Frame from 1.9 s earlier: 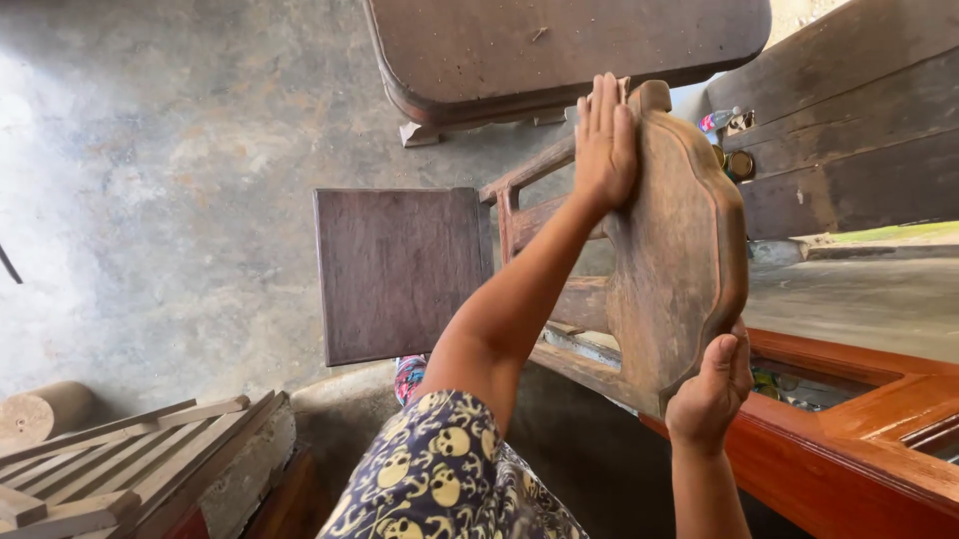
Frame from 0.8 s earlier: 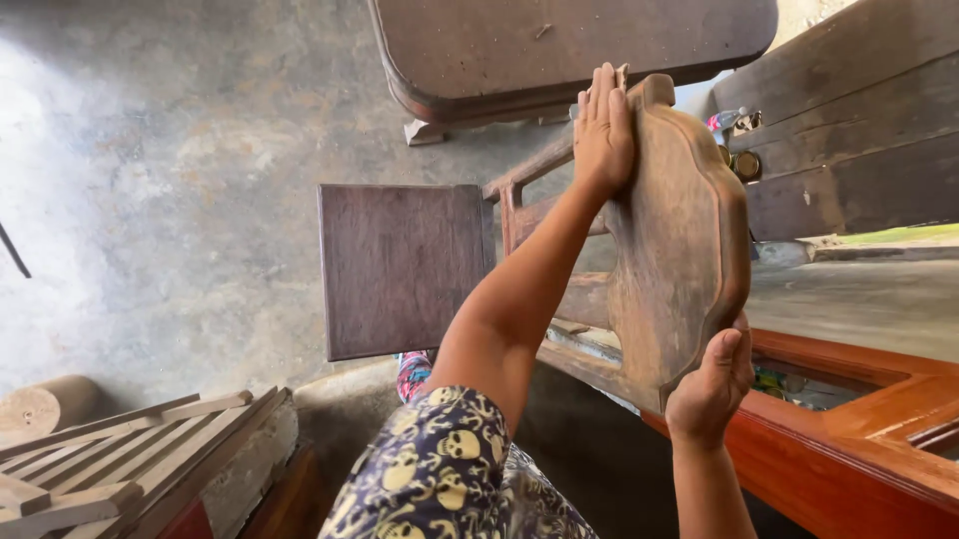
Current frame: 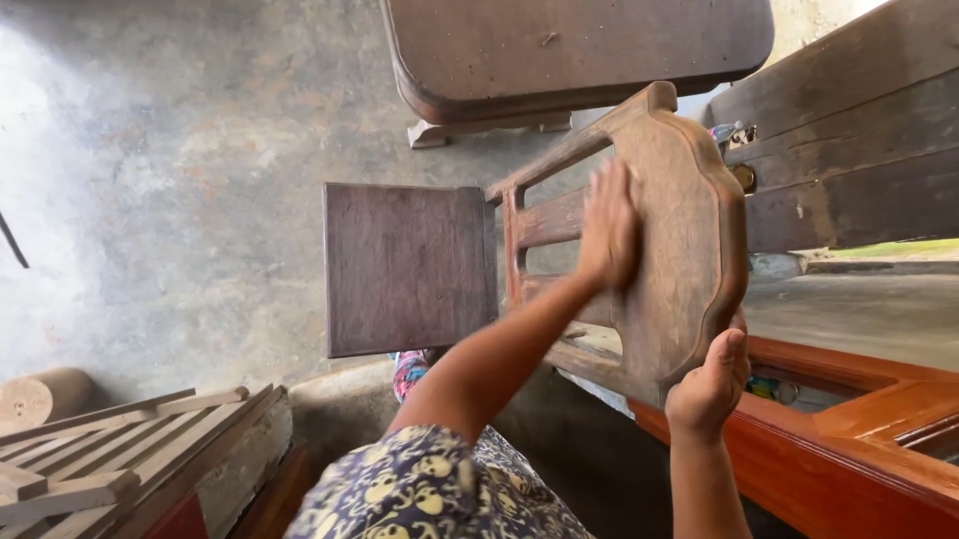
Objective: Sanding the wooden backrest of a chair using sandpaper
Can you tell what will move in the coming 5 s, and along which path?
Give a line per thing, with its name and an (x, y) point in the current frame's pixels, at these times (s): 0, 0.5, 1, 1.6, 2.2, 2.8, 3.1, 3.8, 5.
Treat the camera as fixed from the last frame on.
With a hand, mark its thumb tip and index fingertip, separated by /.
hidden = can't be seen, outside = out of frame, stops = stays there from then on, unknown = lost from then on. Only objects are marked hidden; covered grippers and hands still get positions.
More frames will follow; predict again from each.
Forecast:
wooden chair: (562, 255) (561, 282) (558, 297) (563, 310) (565, 285) (560, 280) (560, 293) (553, 294) (564, 283)
folded piece of sandpaper: (616, 187) (611, 193) (695, 250) (738, 275) (663, 228) (683, 372) (684, 198) (660, 326) (646, 216)
left hand: (630, 214)/(617, 175) (632, 215)/(626, 178) (712, 285)/(708, 249) (758, 337)/(800, 283) (674, 269)/(679, 218) (688, 409)/(694, 351) (705, 250)/(702, 196) (686, 352)/(689, 305) (669, 240)/(665, 198)
right hand: (740, 338)/(715, 292) (738, 351)/(720, 305) (770, 377)/(727, 307) (791, 400)/(740, 316) (736, 352)/(689, 316) (744, 358)/(690, 322) (740, 380)/(695, 314) (732, 367)/(697, 319) (733, 355)/(709, 316)

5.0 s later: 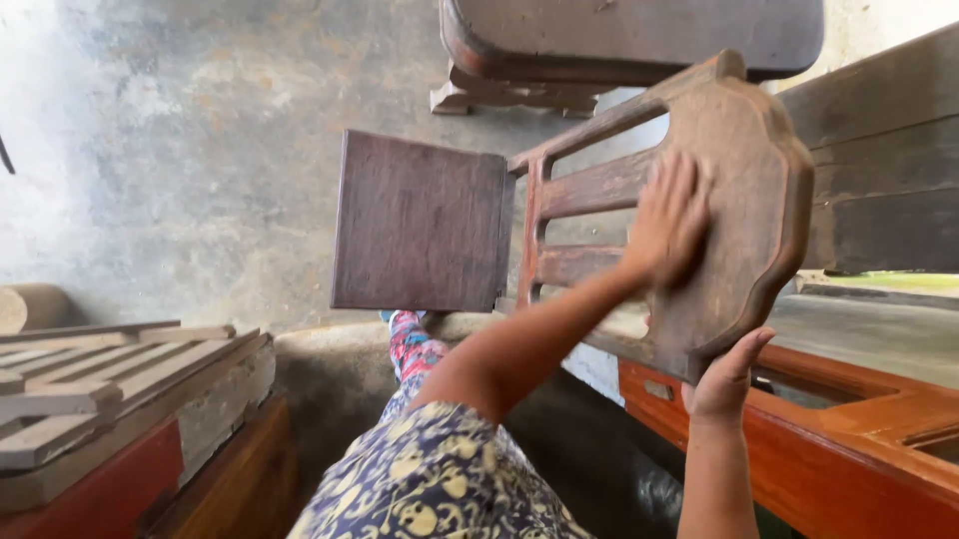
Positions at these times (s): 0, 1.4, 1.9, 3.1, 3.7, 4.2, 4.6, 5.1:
wooden chair: (592, 228) (586, 189) (581, 208) (581, 212) (581, 219) (584, 220) (595, 227) (593, 219)
folded piece of sandpaper: (677, 180) (702, 38) (696, 45) (713, 56) (711, 64) (644, 111) (667, 131) (693, 163)
left hand: (698, 207)/(699, 162) (700, 54)/(709, 21) (687, 34)/(700, 39) (709, 68)/(715, 34) (729, 82)/(730, 55) (621, 96)/(644, 88) (658, 146)/(680, 111) (709, 189)/(708, 133)
right hand: (768, 304)/(737, 276) (757, 302)/(725, 262) (750, 314)/(714, 286) (728, 327)/(698, 298) (739, 327)/(705, 300) (744, 327)/(704, 299) (755, 331)/(711, 306) (763, 325)/(721, 291)

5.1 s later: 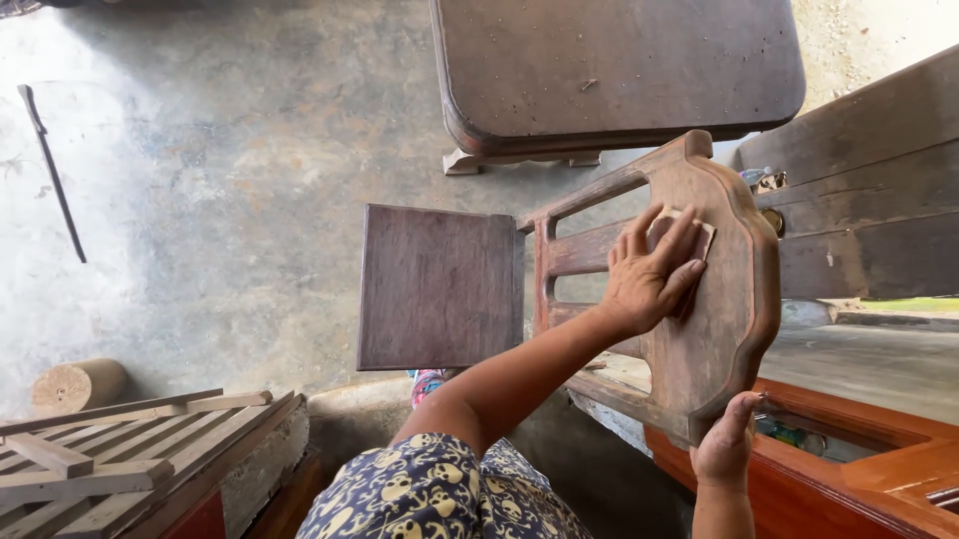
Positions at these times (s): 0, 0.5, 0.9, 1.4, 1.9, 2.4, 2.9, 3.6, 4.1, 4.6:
wooden chair: (592, 287) (589, 292) (582, 290) (594, 285) (586, 316) stops
folded piece of sandpaper: (680, 240) (680, 223) (723, 257) (704, 166) (679, 230) (679, 296) (696, 251) (692, 410) (725, 362) (734, 314)
left hand: (698, 264)/(693, 211) (714, 250)/(697, 202) (739, 291)/(740, 236) (742, 215)/(747, 162) (712, 271)/(711, 216) (689, 323)/(696, 278) (728, 294)/(729, 241) (722, 458)/(764, 433) (762, 390)/(792, 355) (767, 349)/(801, 311)
right hand: (762, 398)/(722, 355) (759, 398)/(717, 345) (749, 378)/(705, 352) (753, 394)/(715, 342) (747, 412)/(693, 348) (756, 415)/(704, 358) (750, 413)/(704, 359) (717, 396)/(696, 377) (702, 403)/(678, 383) (708, 406)/(684, 391)

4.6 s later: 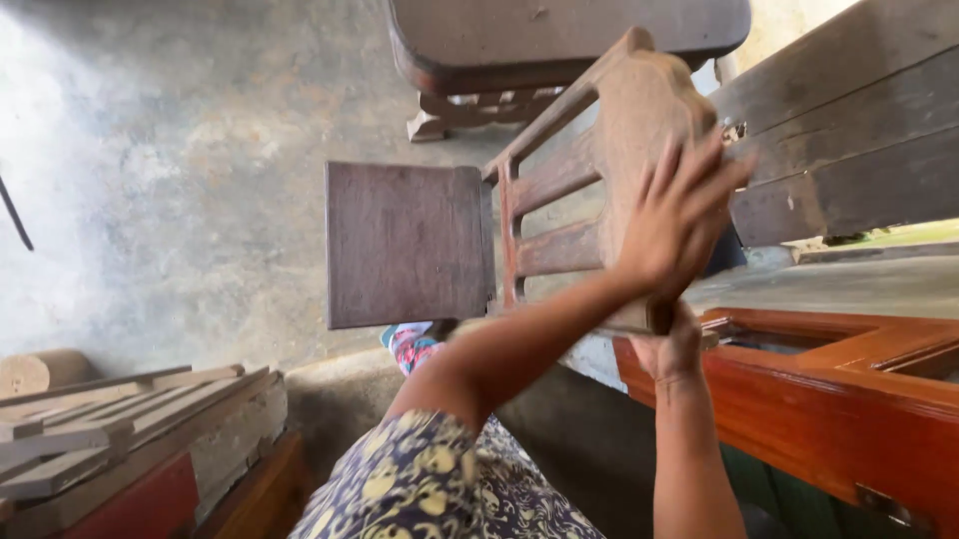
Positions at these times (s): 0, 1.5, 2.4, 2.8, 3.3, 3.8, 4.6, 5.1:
wooden chair: (551, 214) (547, 165) (546, 161) (543, 163) (553, 185) (552, 198) (548, 219) (555, 212)
folded piece of sandpaper: (686, 177) (655, 10) (681, 143) (674, 167) (677, 155) (650, 126) (659, 226) (621, 208)
left hand: (721, 208)/(748, 157) (698, 49)/(718, 7) (691, 174)/(711, 121) (695, 205)/(701, 134) (706, 190)/(696, 124) (676, 156)/(673, 101) (680, 260)/(686, 200) (642, 245)/(638, 197)
right hand: (673, 284)/(649, 273) (722, 206)/(701, 191) (722, 195)/(699, 168) (727, 190)/(692, 154) (722, 234)/(675, 204) (708, 252)/(661, 217) (692, 281)/(678, 255) (709, 285)/(664, 264)

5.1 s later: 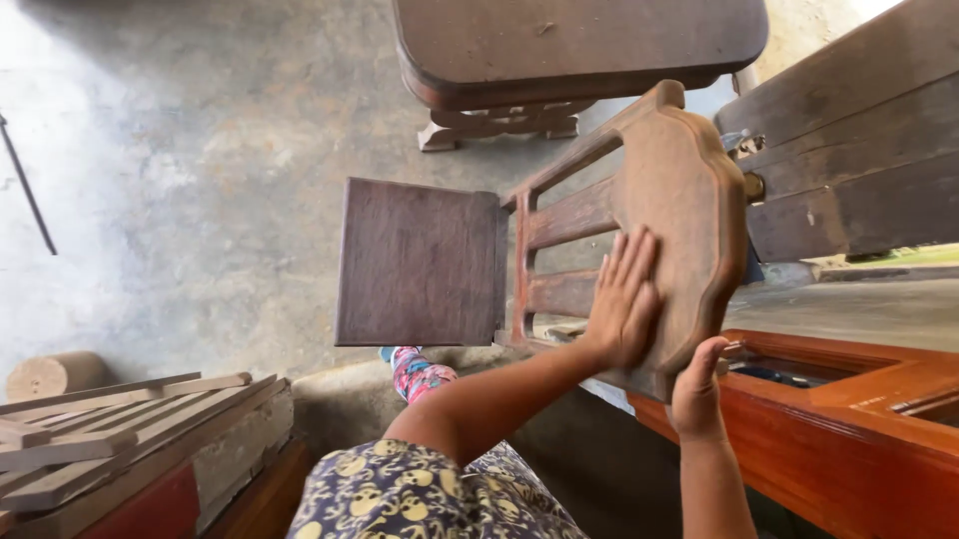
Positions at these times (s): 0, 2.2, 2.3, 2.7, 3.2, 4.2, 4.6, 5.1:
wooden chair: (566, 255) hidden (568, 242) (564, 231) (555, 237) (552, 265) stops
folded piece of sandpaper: (632, 262) (613, 84) (658, 102) (653, 119) (629, 217) (544, 345) (545, 338) (590, 298)
left hand: (652, 303)/(651, 252) (643, 76)/(640, 53) (677, 128)/(678, 82) (679, 144)/(675, 104) (652, 247)/(667, 195) (572, 391)/(567, 333) (533, 383)/(552, 334) (596, 357)/(604, 309)

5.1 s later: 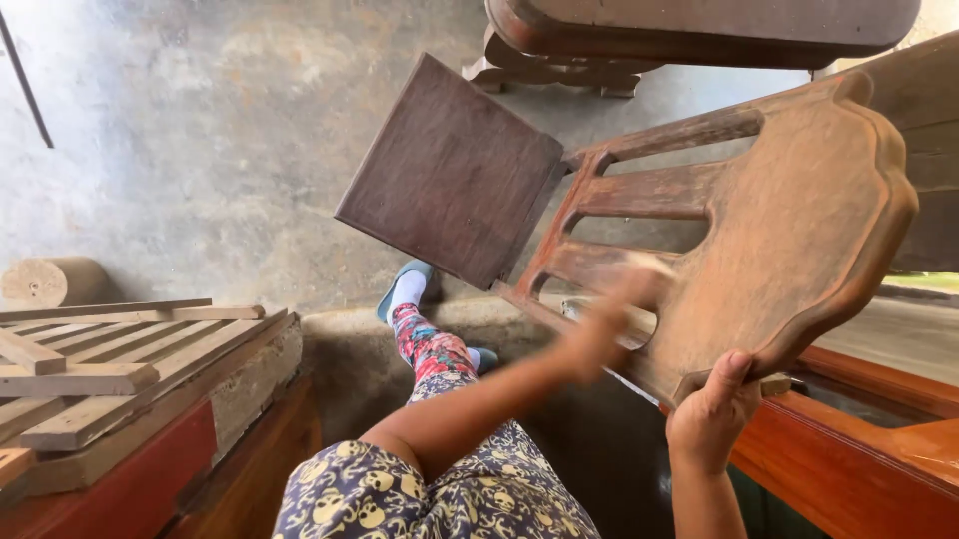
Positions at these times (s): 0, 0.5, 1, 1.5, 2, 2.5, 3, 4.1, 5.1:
wooden chair: (629, 228) (630, 200) (626, 213) (628, 210) (623, 211) (616, 209) (628, 215) (625, 188) (616, 184)
folded piece of sandpaper: (647, 274) (692, 240) (594, 234) (696, 269) (620, 225) (660, 256) (586, 233) (755, 157) (707, 152)
left hand: (640, 339)/(658, 289) (675, 287)/(700, 243) (609, 241)/(622, 245) (683, 294)/(705, 252) (635, 241)/(638, 216) (666, 279)/(681, 243) (590, 237)/(598, 234) (739, 210)/(757, 166) (704, 175)/(718, 151)
right hand: (746, 355)/(736, 329) (743, 343)/(721, 323) (745, 346)/(721, 330) (750, 344)/(712, 340) (745, 342)/(707, 342) (742, 343)/(709, 341) (758, 346)/(730, 333) (726, 350)/(697, 352) (680, 333)/(692, 341)

